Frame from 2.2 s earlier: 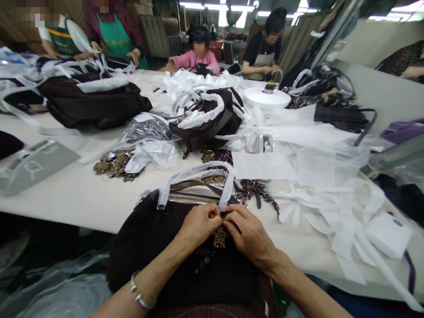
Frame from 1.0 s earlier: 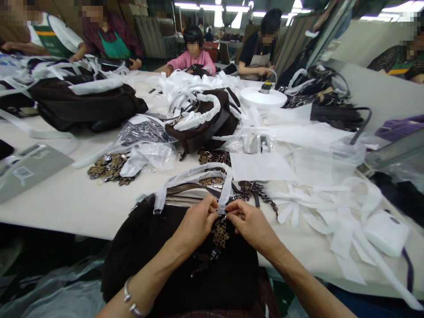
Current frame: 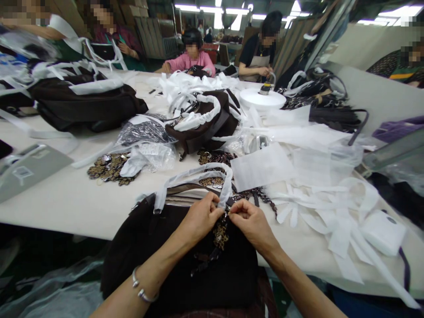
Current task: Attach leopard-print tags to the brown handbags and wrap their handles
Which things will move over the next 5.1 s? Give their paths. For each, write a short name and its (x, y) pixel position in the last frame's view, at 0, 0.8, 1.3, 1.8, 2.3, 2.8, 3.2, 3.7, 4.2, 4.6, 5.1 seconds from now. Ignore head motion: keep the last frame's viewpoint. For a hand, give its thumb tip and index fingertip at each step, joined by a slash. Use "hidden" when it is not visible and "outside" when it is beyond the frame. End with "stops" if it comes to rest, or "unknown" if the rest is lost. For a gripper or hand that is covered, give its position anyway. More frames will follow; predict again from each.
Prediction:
left hand: (221, 210)/(222, 206) (212, 187)/(211, 185) (219, 208)/(223, 207) (219, 213)/(222, 212) (216, 211)/(221, 207) (215, 209)/(220, 208) (214, 207)/(218, 208) (218, 216)/(214, 218) (217, 213)/(216, 217) (212, 217)/(211, 224) (221, 210)/(224, 210)
right hand: (230, 214)/(232, 214) (234, 205)/(233, 206) (227, 205)/(230, 207) (229, 211)/(227, 209) (228, 207)/(220, 211) (226, 204)/(220, 203) (227, 205)/(221, 205) (225, 209)/(218, 203) (227, 209)/(220, 205) (226, 211)/(220, 206) (225, 207)/(225, 209)

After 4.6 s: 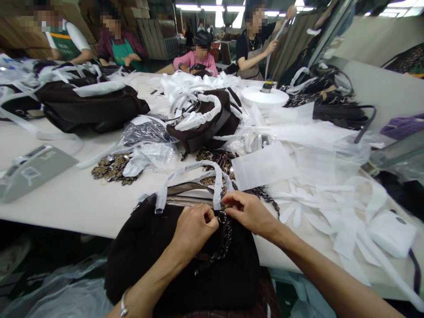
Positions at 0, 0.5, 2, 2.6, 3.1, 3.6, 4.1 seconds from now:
left hand: (213, 217)/(212, 223) (221, 209)/(225, 209) (229, 208)/(224, 214) (214, 201)/(210, 207) (219, 212)/(217, 218) (222, 213)/(223, 222) (223, 219)/(224, 226)
right hand: (226, 211)/(221, 206) (226, 206)/(226, 209) (225, 204)/(224, 207) (240, 202)/(240, 202) (235, 209)/(235, 211) (226, 213)/(227, 215) (225, 219)/(227, 222)

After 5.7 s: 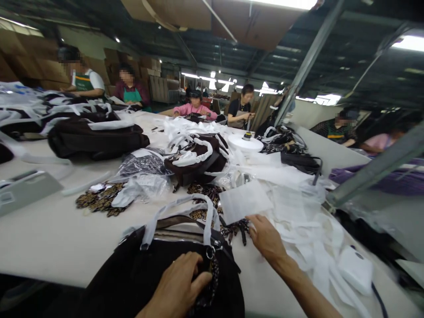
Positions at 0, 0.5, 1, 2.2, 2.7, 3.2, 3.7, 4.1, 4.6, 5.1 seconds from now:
leopard-print tag with braided cord: (213, 277) (210, 265) (188, 278) (196, 291) (192, 298) (199, 292) (198, 285) (202, 285) (209, 284) (203, 285)
white wrapping sheet: (246, 201) (247, 193) (244, 301) (192, 315) outside outside outside outside outside outside
left hand: (203, 272)/(201, 267) (212, 269)/(209, 270) (196, 265)/(200, 262) outside/(203, 280) (180, 269)/(164, 300) (192, 289)/(196, 283) (204, 263)/(200, 281) (205, 259)/(205, 275) (206, 263)/(203, 267) (207, 279)/(208, 276)
right hand: (251, 227)/(243, 220) (251, 208)/(246, 191) (256, 287)/(244, 253) (203, 272)/(198, 282) (200, 282)/(194, 273) (209, 273)/(204, 267) (213, 280)/(204, 276) (216, 271)/(208, 268) (218, 259)/(208, 259) (207, 266)/(202, 268)

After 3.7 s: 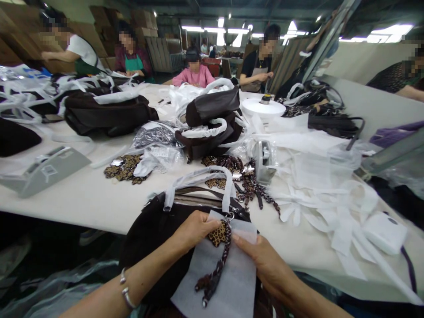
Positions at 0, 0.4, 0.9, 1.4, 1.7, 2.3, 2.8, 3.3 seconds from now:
leopard-print tag with braided cord: (219, 238) (223, 238) (229, 238) (224, 238) (221, 237) (219, 234) (207, 231) hidden
white wrapping sheet: (222, 270) (223, 272) (225, 272) (220, 272) (215, 269) (205, 268) (189, 271) (175, 247)
left hand: (223, 222)/(220, 235) (224, 218)/(225, 231) (225, 222)/(222, 224) (228, 234)/(227, 232) (224, 233)/(222, 231) (221, 232)/(224, 227) (210, 229)/(211, 228) (226, 250)/(222, 233)
right hand: (233, 235)/(224, 231) (236, 228)/(227, 226) (238, 219)/(227, 219) (226, 224)/(221, 225) (230, 235)/(227, 235) (235, 233)/(228, 234) (214, 228)/(213, 221) (215, 230)/(213, 225)

